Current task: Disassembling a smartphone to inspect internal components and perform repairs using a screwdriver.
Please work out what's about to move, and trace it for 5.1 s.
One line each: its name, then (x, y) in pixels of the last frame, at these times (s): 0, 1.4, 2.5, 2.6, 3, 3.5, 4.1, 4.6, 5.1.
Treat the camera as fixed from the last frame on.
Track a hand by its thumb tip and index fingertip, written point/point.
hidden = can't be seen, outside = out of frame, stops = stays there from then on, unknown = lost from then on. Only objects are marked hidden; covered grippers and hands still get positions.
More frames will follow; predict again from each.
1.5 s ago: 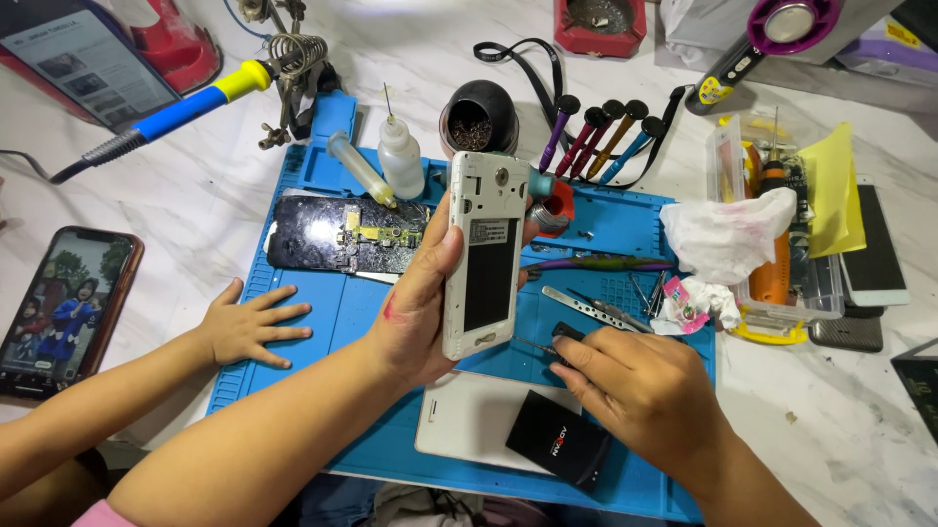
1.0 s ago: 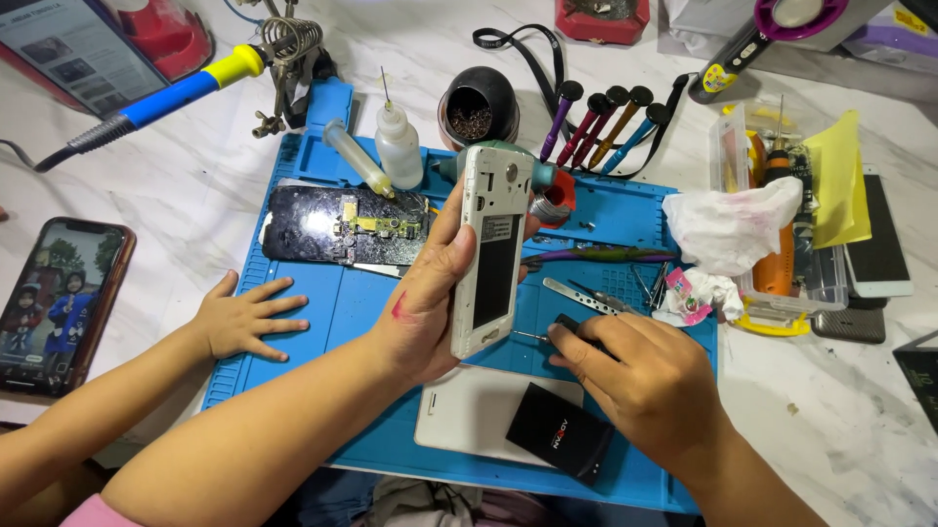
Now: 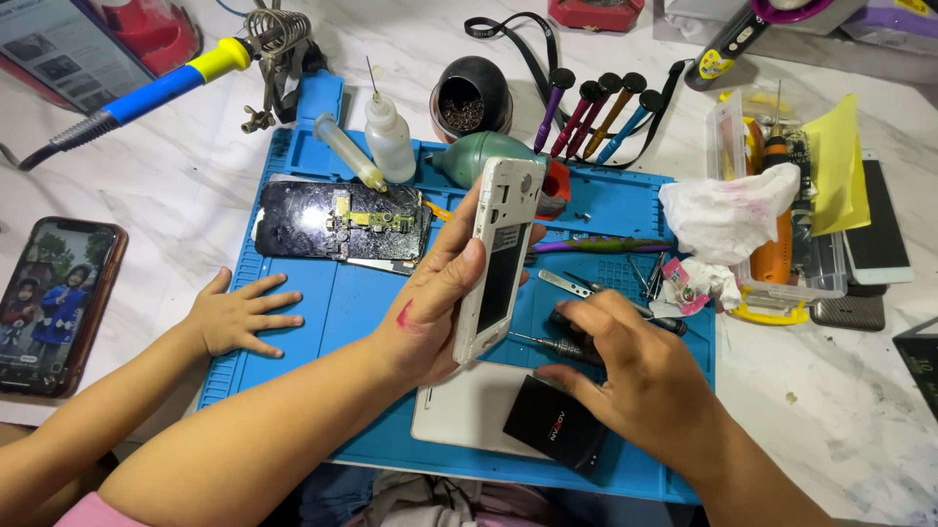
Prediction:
white smartphone body: (498, 261) (504, 276) (497, 273) (491, 257) (475, 235) (480, 241) (468, 229) (502, 243) (523, 268)
black phone battery: (555, 423) (555, 423) (555, 423) (555, 423) (555, 423) (555, 423) (543, 422) (517, 430) (648, 295)
black precision screwdriver: (566, 348) (566, 348) (566, 348) (566, 348) (583, 351) (565, 331) (538, 354) stops
left hand: (476, 249)/(493, 177) (490, 275)/(510, 190) (484, 270)/(513, 185) (465, 244)/(495, 172) (422, 209)/(472, 153) (423, 210)/(482, 154) (414, 211)/(474, 153) (442, 231)/(500, 162) (466, 254)/(534, 184)
right hand: (542, 372)/(567, 312) (555, 355)/(562, 316) (559, 349)/(561, 307) (560, 348)/(564, 308) (555, 366)/(564, 329) (563, 346)/(554, 317) (534, 475)/(519, 387) (518, 449)/(499, 420) (676, 289)/(685, 231)

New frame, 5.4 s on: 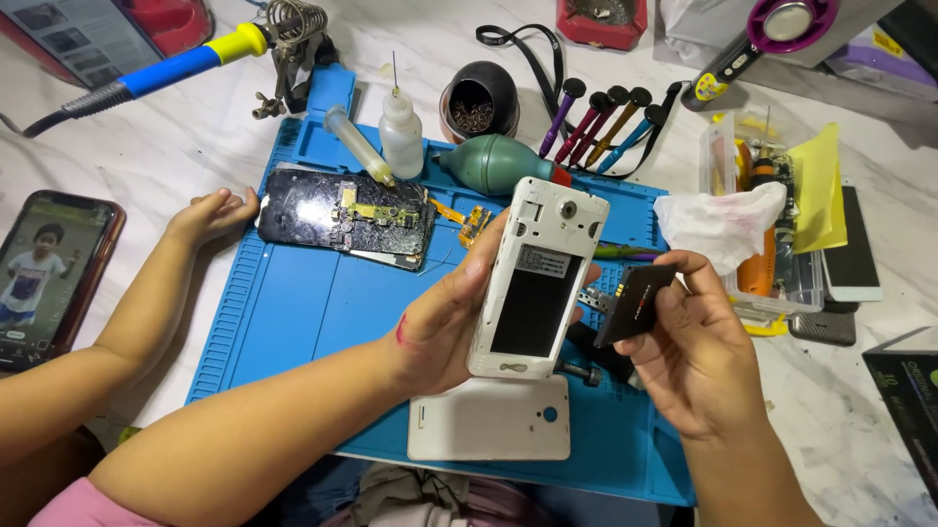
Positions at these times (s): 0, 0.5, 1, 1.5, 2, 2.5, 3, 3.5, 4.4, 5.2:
white smartphone body: (538, 280) (535, 277) (527, 265) (521, 266) (540, 284) (553, 294) (561, 317) (441, 235) (514, 221) (516, 207)
black phone battery: (635, 305) (563, 351) (546, 312) (525, 333) (538, 321) (551, 319) (558, 339) (441, 240) (516, 222) (508, 219)
rose-gold phone back cover with white inside: (488, 419) (488, 419) (488, 419) (488, 419) (488, 419) (488, 419) (488, 419) (486, 419) (544, 300) (562, 316)
left hand: (481, 264)/(551, 197) (497, 275)/(536, 208) (537, 313)/(519, 206) (520, 287)/(512, 195) (533, 301)/(539, 215) (541, 315)/(543, 222) (557, 360)/(560, 277) (421, 204)/(454, 175) (466, 219)/(508, 194) (486, 236)/(512, 204)
right hand: (666, 295)/(662, 269) (577, 382)/(577, 397) (575, 330)/(589, 330) (522, 399)/(543, 313) (525, 380)/(555, 298) (539, 375)/(628, 256) (542, 376)/(585, 279) (529, 478)/(501, 419) (603, 339)/(603, 318) (624, 382)/(609, 280)

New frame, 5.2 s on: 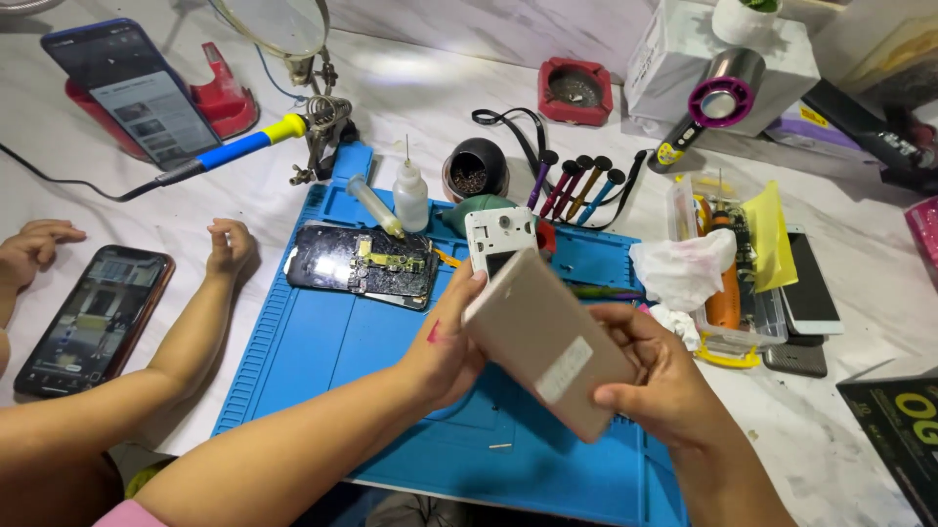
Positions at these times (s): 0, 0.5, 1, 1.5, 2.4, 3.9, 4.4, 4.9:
white smartphone body: (506, 252) (536, 316) (542, 337) (543, 339) (563, 361) (580, 327) (545, 376) (584, 430)
black phone battery: (500, 262) (537, 331) hidden hidden hidden hidden hidden hidden
rose-gold phone back cover with white inside: (550, 346) (598, 363) (578, 352) (567, 356) (569, 364) (579, 330) (544, 384) (578, 440)
left hand: (481, 275)/(503, 250) (528, 347)/(547, 284) (532, 405)/(577, 317) (550, 375)/(576, 321) (555, 347)/(588, 343) (490, 282)/(519, 268) (500, 337)/(524, 335) (553, 418)/(562, 404)
right hand: (601, 396)/(587, 312) (646, 306)/(651, 281) (622, 313)/(646, 297) (599, 318)/(621, 288) (629, 318)/(589, 354) (670, 357)/(638, 389) (541, 417)/(569, 407) (580, 456)/(616, 442)

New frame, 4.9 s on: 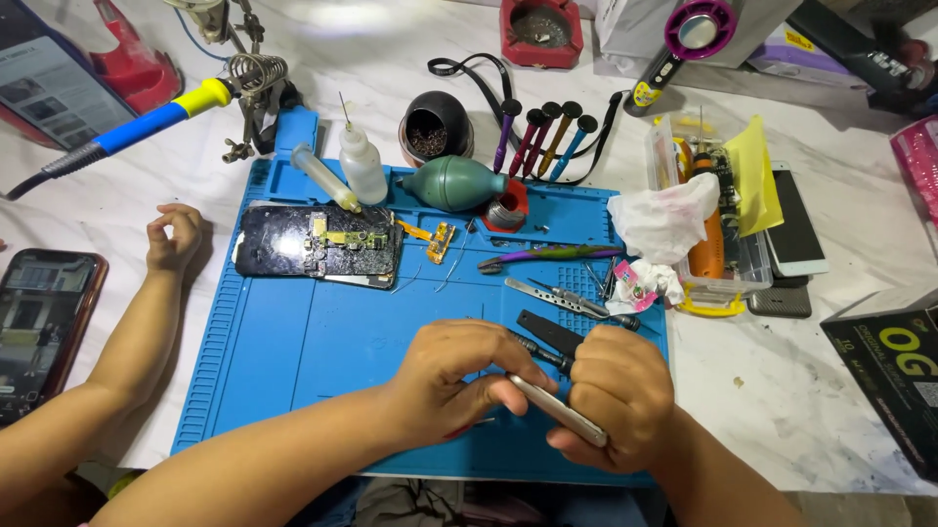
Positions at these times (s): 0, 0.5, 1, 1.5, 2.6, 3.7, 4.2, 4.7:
white smartphone body: (557, 410) (560, 406) (571, 363) (559, 333) (552, 349) (557, 290) (554, 288) (528, 308)
rose-gold phone back cover with white inside: (557, 413) (560, 409) (571, 366) (559, 336) (551, 353) (557, 290) (554, 288) (528, 308)
left hand: (520, 404)/(533, 383) (520, 401)/(536, 382) (519, 351)/(524, 339) (510, 334)/(519, 296) (462, 306)/(490, 275) (477, 278)/(482, 329) (471, 270)/(488, 326) (495, 310)/(527, 307)
right hand: (553, 440)/(594, 417) (561, 433)/(591, 414) (629, 407)/(636, 395) (663, 357)/(658, 373) (596, 405)/(621, 394) (648, 271)/(617, 278) (639, 268)/(606, 271) (615, 328)/(541, 296)

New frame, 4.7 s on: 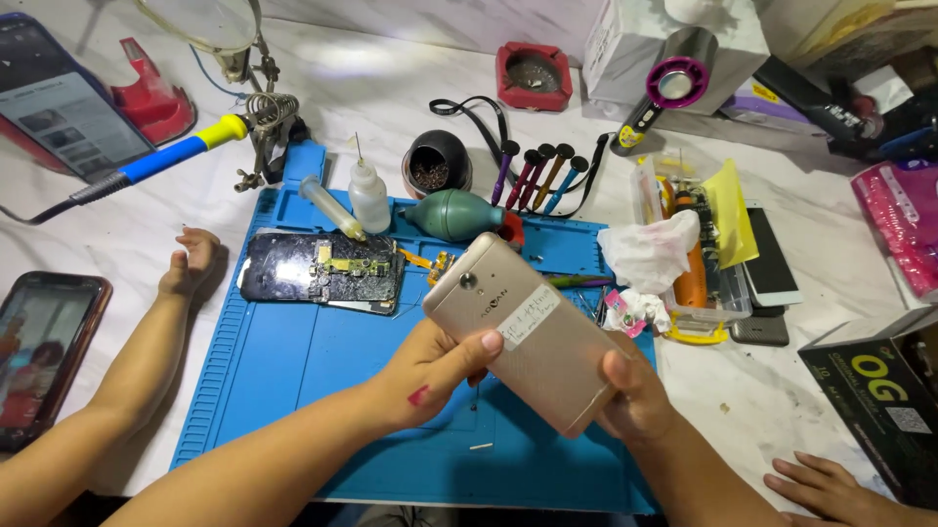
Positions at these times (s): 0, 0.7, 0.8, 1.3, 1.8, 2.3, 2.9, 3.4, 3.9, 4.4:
white smartphone body: (528, 334) (556, 373) (563, 360) (577, 407) (578, 373) (577, 336) (563, 332) stops
rose-gold phone back cover with white inside: (528, 334) (556, 373) (563, 360) (577, 407) (578, 373) (577, 336) (563, 332) stops
left hand: (497, 335)/(527, 333) (534, 423)/(509, 436) (545, 435)/(498, 442) (537, 482)/(483, 467) (538, 473)/(490, 466) (539, 437)/(482, 444) (537, 440)/(497, 441) (538, 444)/(497, 441) (537, 444)/(503, 442) (545, 439)/(513, 440)
right hand: (609, 353)/(538, 323) (592, 338)/(561, 375) (601, 335)/(550, 332) (642, 342)/(583, 337) (637, 321)/(584, 303) (551, 419)/(525, 403) (547, 418)/(519, 404) (546, 422)/(523, 412) (544, 419)/(523, 409) (546, 420)/(515, 380)

